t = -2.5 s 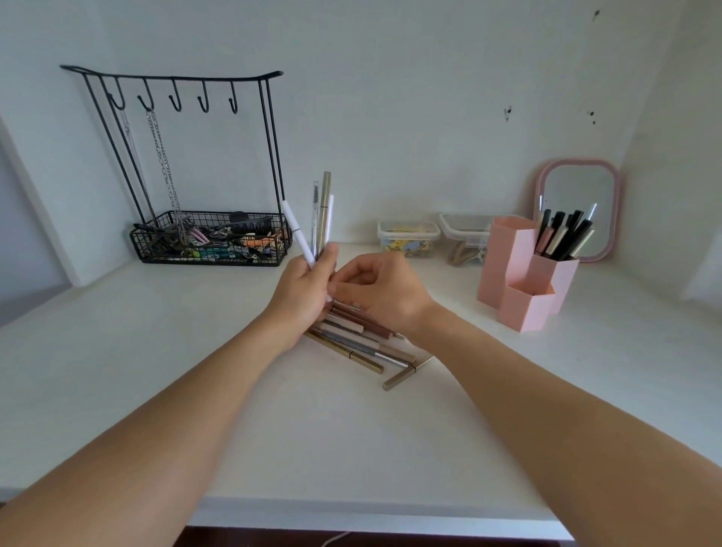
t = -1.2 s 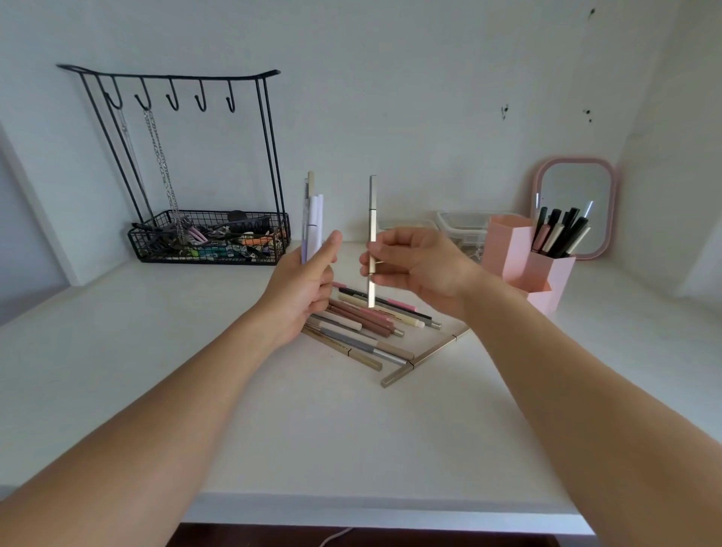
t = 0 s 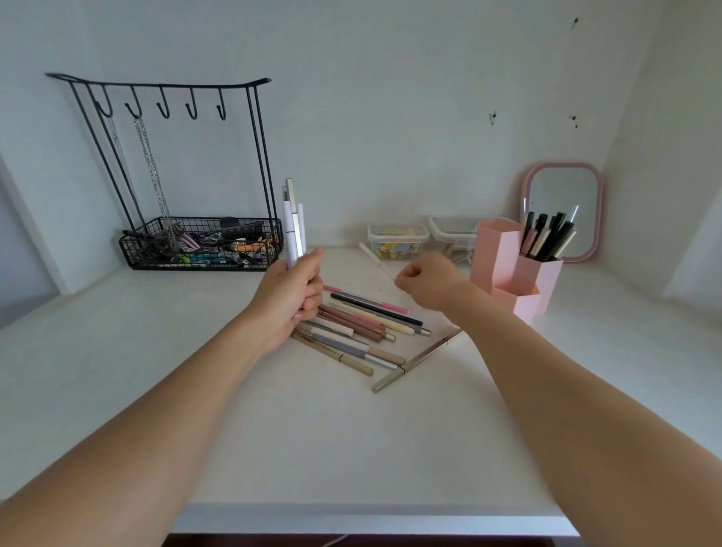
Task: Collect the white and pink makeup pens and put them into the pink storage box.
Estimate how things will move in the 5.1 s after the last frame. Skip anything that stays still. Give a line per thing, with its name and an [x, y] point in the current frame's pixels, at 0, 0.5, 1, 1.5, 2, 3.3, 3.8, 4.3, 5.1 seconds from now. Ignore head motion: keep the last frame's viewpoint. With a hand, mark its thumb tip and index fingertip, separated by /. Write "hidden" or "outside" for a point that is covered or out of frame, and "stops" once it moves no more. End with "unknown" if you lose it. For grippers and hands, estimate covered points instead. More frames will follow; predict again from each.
bunch of makeup pens: [294, 237] [320, 242] [285, 234] [278, 239] [284, 238] [285, 240] [297, 239] [339, 247] [299, 238]
white makeup pen: [384, 267] [332, 251] [291, 242] hidden hidden hidden hidden hidden hidden
slim pink makeup pen: [367, 300] [367, 300] [367, 300] [358, 303] [362, 276] [289, 229] [306, 235] [359, 242] hidden
black makeup pen: [377, 309] [377, 309] [377, 309] [377, 309] [377, 309] [377, 309] [384, 301] [344, 250] [307, 238]
left hand: [324, 248]/[306, 278] [365, 292]/[343, 277] [318, 245]/[304, 263] [308, 241]/[296, 266] [320, 240]/[312, 261] [317, 241]/[309, 267] [329, 245]/[310, 274] [372, 296]/[364, 285] [330, 240]/[312, 267]
right hand: [402, 281]/[407, 292] [336, 280]/[330, 279] [384, 266]/[392, 277] [385, 306]/[406, 315] [390, 290]/[403, 303] [371, 323]/[399, 316] [370, 301]/[388, 305] [333, 272]/[344, 279] [374, 316]/[399, 317]

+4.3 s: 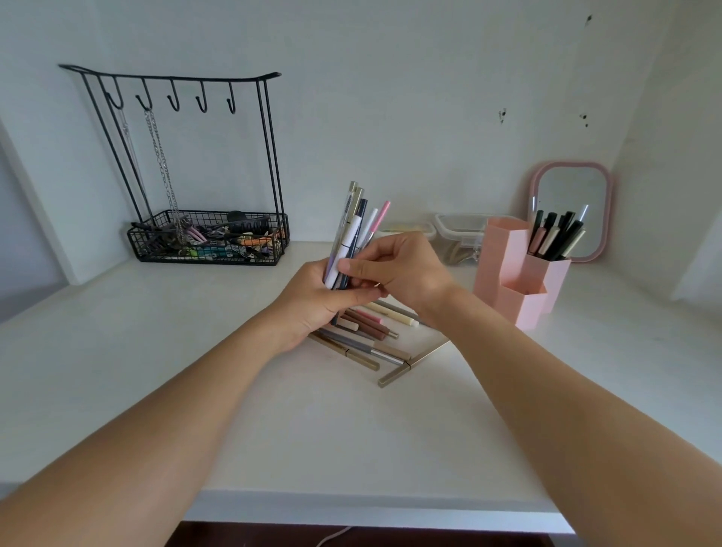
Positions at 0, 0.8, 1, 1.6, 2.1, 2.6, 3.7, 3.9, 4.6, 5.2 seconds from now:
bunch of makeup pens: [347, 242] [307, 233] [313, 232] [337, 240] [297, 229] [325, 233] [294, 233] [295, 234] [319, 233] [282, 229]
black makeup pen: [353, 245] [316, 233] [319, 232] [344, 234] [299, 229] [333, 233] [305, 234] [305, 235] [329, 233] hidden
grey makeup pen: [395, 309] [391, 308] [378, 259] [341, 266] [310, 236] hidden hidden hidden hidden hidden
cream makeup pen: [381, 310] [381, 310] [381, 310] [381, 310] [371, 313] [362, 244] hidden hidden hidden hidden
pink and silver makeup pen: [356, 313] [356, 313] [356, 313] [356, 313] [356, 313] [356, 313] [352, 308] [353, 281] [327, 231] [288, 222]
left hand: [379, 292]/[371, 280] [338, 235]/[319, 261] [344, 238]/[324, 262] [365, 263]/[360, 273] [331, 242]/[316, 261] [356, 247]/[343, 267] [327, 247]/[312, 265] [328, 245]/[314, 263] [354, 248]/[339, 266] [323, 250]/[303, 258]
right hand: [341, 267]/[352, 275] [380, 312]/[404, 314] [374, 260]/[376, 264] [351, 261]/[350, 263] [379, 315]/[393, 320] [363, 267]/[361, 270] [368, 311]/[370, 311] [381, 295]/[389, 306] [338, 280]/[334, 280] [357, 322]/[379, 322]

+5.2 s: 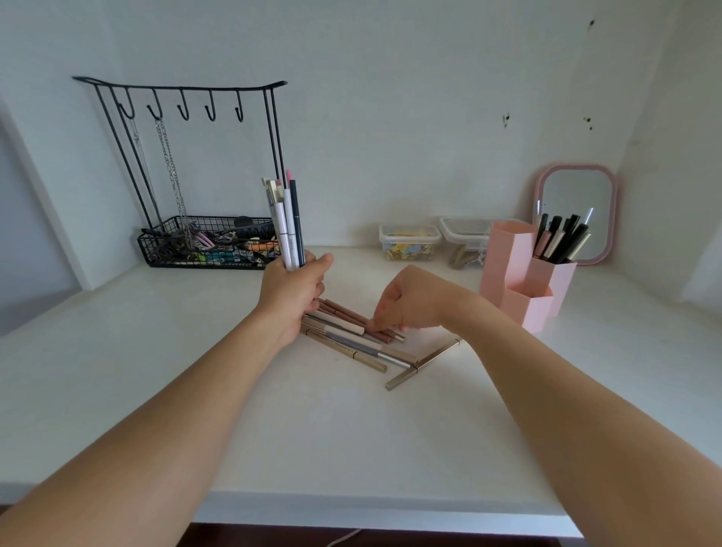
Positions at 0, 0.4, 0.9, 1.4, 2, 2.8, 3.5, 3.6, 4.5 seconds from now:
bunch of makeup pens: [289, 235] [294, 237] [324, 240] [284, 229] [293, 237] [313, 242] [303, 240] [305, 239] [320, 239]
cream makeup pen: hidden hidden [338, 236] [294, 220] hidden hidden hidden hidden hidden
pink and silver makeup pen: [294, 228] [302, 230] [329, 230] hidden hidden hidden hidden hidden hidden
rose makeup pen with metallic tip: [363, 320] [365, 293] [346, 271] [304, 254] hidden hidden hidden hidden hidden
dusty rose makeup pen: [357, 321] [357, 321] [357, 321] [357, 321] [358, 299] [331, 249] [316, 235] [317, 235] hidden
dusty rose makeup pen: hidden hidden hidden hidden [361, 319] [361, 319] [354, 276] [348, 248] [340, 242]
left hand: [329, 255]/[309, 262] [329, 241]/[316, 264] [355, 245]/[354, 276] [317, 240]/[317, 253] [328, 244]/[317, 257] [348, 260]/[339, 268] [338, 244]/[337, 259] [340, 244]/[341, 256] [353, 253]/[349, 263]
right hand: [364, 326]/[385, 325] [371, 302]/[380, 311] [348, 271]/[348, 276] [357, 289]/[367, 296] [369, 314]/[390, 324] [341, 282]/[349, 285] [368, 296]/[369, 301] [357, 278]/[356, 282] [348, 281]/[341, 279]

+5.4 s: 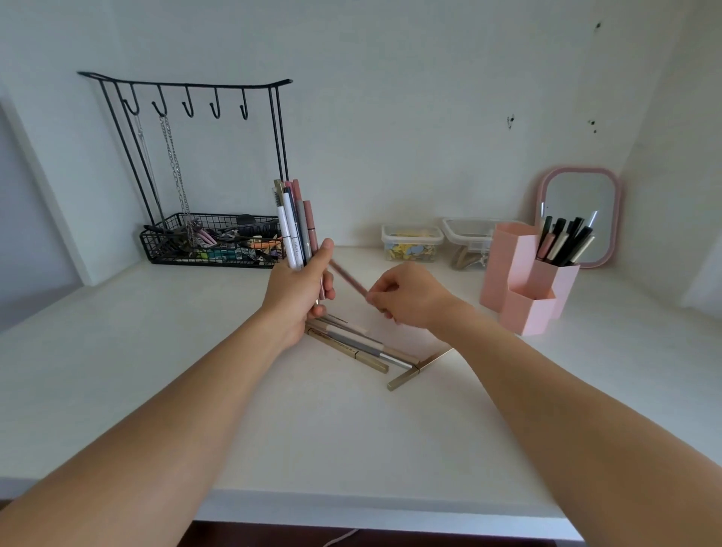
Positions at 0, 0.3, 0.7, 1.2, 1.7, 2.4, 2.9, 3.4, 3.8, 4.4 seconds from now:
bunch of makeup pens: [298, 237] [306, 235] [316, 239] [321, 240] [396, 243] [465, 221] [442, 235] [561, 287] [582, 297] [543, 170]
dusty rose makeup pen: [359, 288] [350, 235] [337, 240] [341, 246] hidden hidden hidden hidden hidden hidden
left hand: [332, 237]/[328, 257] [352, 239]/[346, 260] [366, 253]/[352, 261] [355, 257]/[355, 268] [392, 295]/[396, 276] [392, 208]/[429, 227] [405, 229]/[418, 245] [465, 260]/[465, 262] [482, 295]/[486, 260] [466, 280]/[472, 257]
right hand: [373, 296]/[374, 303] [353, 266]/[350, 273] [345, 279]/[346, 281] [352, 279]/[354, 272] [351, 248]/[356, 251] [431, 199]/[433, 214] [412, 244]/[418, 254] [526, 292]/[555, 300] [546, 310]/[571, 316] [509, 153]/[518, 169]

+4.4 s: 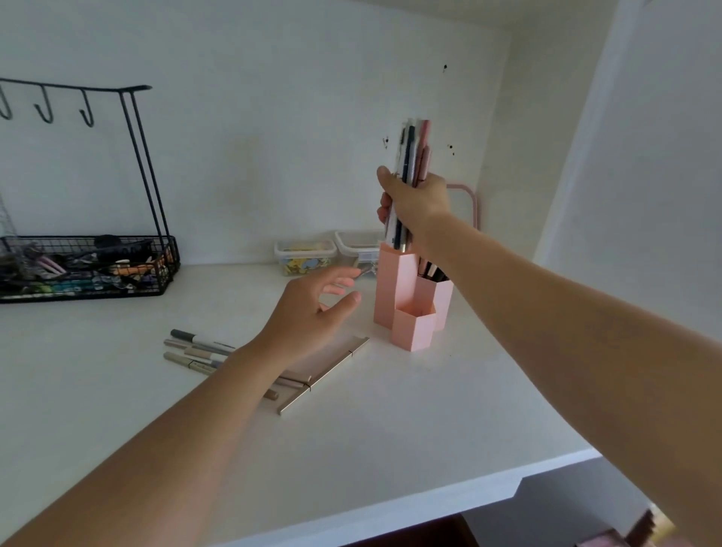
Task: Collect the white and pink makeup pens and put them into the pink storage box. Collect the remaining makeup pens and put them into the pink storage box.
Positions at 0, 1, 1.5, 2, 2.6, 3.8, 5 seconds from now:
bunch of makeup pens: [406, 189] [374, 239] stops
long gold makeup pen: [325, 374] [325, 374] [325, 374] [325, 374] [325, 374] [136, 293] [216, 300]
white makeup pen with grey cap: [211, 344] [211, 344] [211, 344] [211, 344] [211, 344] hidden [282, 293]
grey and silver makeup pen: [259, 373] [259, 373] [259, 373] [259, 373] [259, 373] [226, 359] [293, 342]
matte gold makeup pen: [212, 372] [212, 372] [212, 372] [212, 372] [212, 372] [193, 371] [273, 344]
left hand: [353, 292]/[357, 269] [351, 290]/[357, 273] [349, 291]/[354, 276] [333, 294]/[328, 301] [283, 268]/[288, 278] [137, 278]/[165, 290] [228, 285]/[238, 292]
right hand: [380, 172]/[390, 187] [371, 208]/[381, 186] [358, 231]/[369, 208] [395, 302]/[394, 304] [338, 390]/[319, 369] [212, 371]/[199, 344] [292, 298]/[303, 315]

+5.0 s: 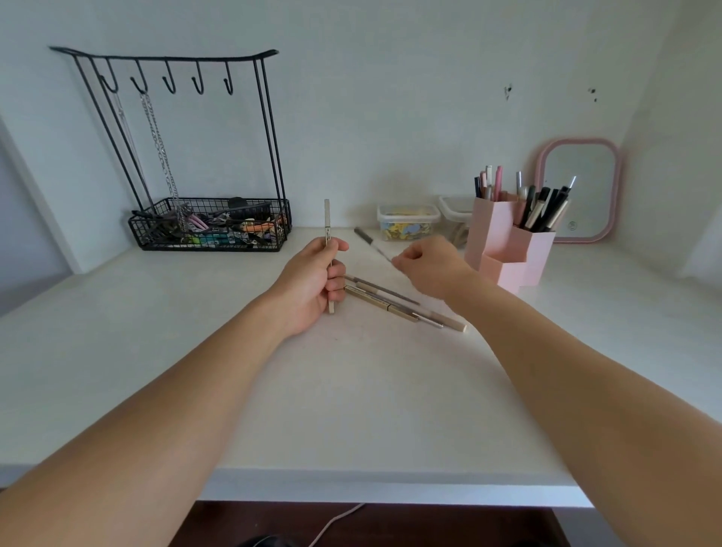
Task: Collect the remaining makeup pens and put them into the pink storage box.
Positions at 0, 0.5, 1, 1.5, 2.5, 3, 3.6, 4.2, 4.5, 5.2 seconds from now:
long gold makeup pen: [328, 256] [347, 248] [308, 236] [319, 243] [334, 233] [323, 233] [324, 241] [336, 250] [347, 249] [329, 244]
white makeup pen with grey cap: [386, 255] [343, 245] [301, 231] [317, 242] [327, 230] [319, 232] [316, 234] hidden hidden hidden
slim silver makeup pen: [384, 290] [384, 290] [384, 290] [381, 287] [322, 227] [315, 235] [321, 235] hidden hidden hidden
beige and white makeup pen: [423, 312] [423, 312] [423, 312] [423, 312] [423, 312] [423, 312] [423, 312] [376, 246] [359, 243] [321, 246]
left hand: [337, 243]/[346, 250] [357, 236]/[369, 246] [306, 215]/[322, 241] [308, 227]/[333, 249] [342, 226]/[349, 246] [332, 236]/[339, 241] [322, 222]/[333, 247] [326, 217]/[349, 252] [383, 263]/[370, 259] [348, 232]/[334, 254]
right hand: [396, 260]/[406, 279] [348, 260]/[347, 268] [378, 270]/[395, 281] [382, 293]/[405, 294] [353, 251]/[353, 257] [348, 290]/[351, 294] [394, 305]/[410, 300] [377, 234]/[373, 241] [359, 238]/[363, 244] [373, 252]/[393, 272]

